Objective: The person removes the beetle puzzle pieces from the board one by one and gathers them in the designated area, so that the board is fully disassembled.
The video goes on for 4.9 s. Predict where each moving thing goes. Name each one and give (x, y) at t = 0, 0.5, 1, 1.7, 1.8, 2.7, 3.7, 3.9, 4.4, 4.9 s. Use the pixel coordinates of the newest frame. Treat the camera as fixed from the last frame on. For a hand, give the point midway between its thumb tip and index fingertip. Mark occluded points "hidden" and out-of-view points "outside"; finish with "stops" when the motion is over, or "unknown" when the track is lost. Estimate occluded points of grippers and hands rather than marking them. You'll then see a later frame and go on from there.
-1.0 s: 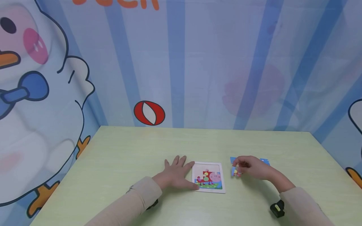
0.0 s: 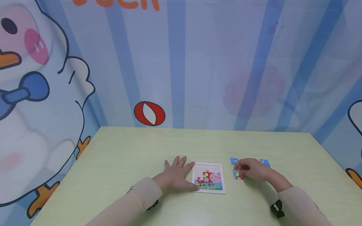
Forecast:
right hand: (232, 167) (232, 168) (228, 161) (209, 162) (207, 164) (203, 171) (203, 172) (204, 172) (204, 168) (206, 166)

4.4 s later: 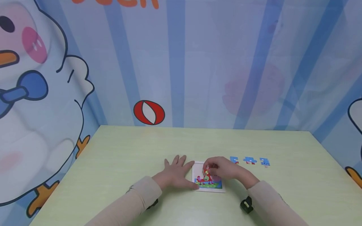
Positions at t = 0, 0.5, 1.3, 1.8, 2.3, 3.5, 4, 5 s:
red and yellow puzzle piece: (207, 173) (209, 172) (239, 169) (249, 170) (253, 174) stops
right hand: (204, 167) (206, 165) (232, 161) (241, 163) (244, 164) (244, 166) (239, 158) (215, 163)

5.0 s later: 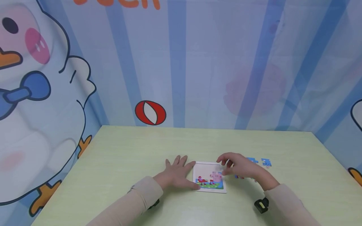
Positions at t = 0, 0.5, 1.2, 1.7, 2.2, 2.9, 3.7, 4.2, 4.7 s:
right hand: (216, 163) (211, 168) (212, 172) (212, 173) (212, 171) stops

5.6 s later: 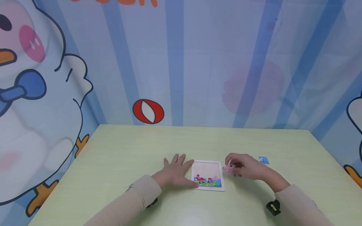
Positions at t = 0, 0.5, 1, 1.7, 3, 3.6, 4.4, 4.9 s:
pink puzzle piece: (229, 168) (250, 165) (264, 166) (268, 173) stops
right hand: (224, 164) (243, 160) (255, 161) (259, 166) (260, 166) (258, 162) (229, 155) (207, 161)

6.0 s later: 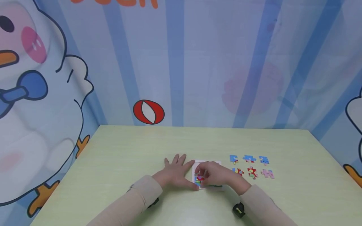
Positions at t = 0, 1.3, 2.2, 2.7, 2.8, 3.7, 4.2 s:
blue, green and red corner puzzle piece: (199, 180) (198, 180) (198, 179) (199, 180) (199, 180) (217, 181) (234, 184)
right hand: (197, 175) (198, 176) (197, 174) (197, 174) (197, 173) (214, 173) (229, 177)

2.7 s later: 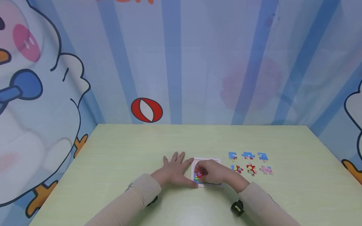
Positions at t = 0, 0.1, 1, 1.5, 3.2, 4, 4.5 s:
blue, green and red corner puzzle piece: (198, 178) (198, 177) (216, 178) (233, 182) (240, 184) stops
right hand: (196, 172) (196, 171) (213, 170) (228, 174) (233, 177) (222, 169) (206, 169)

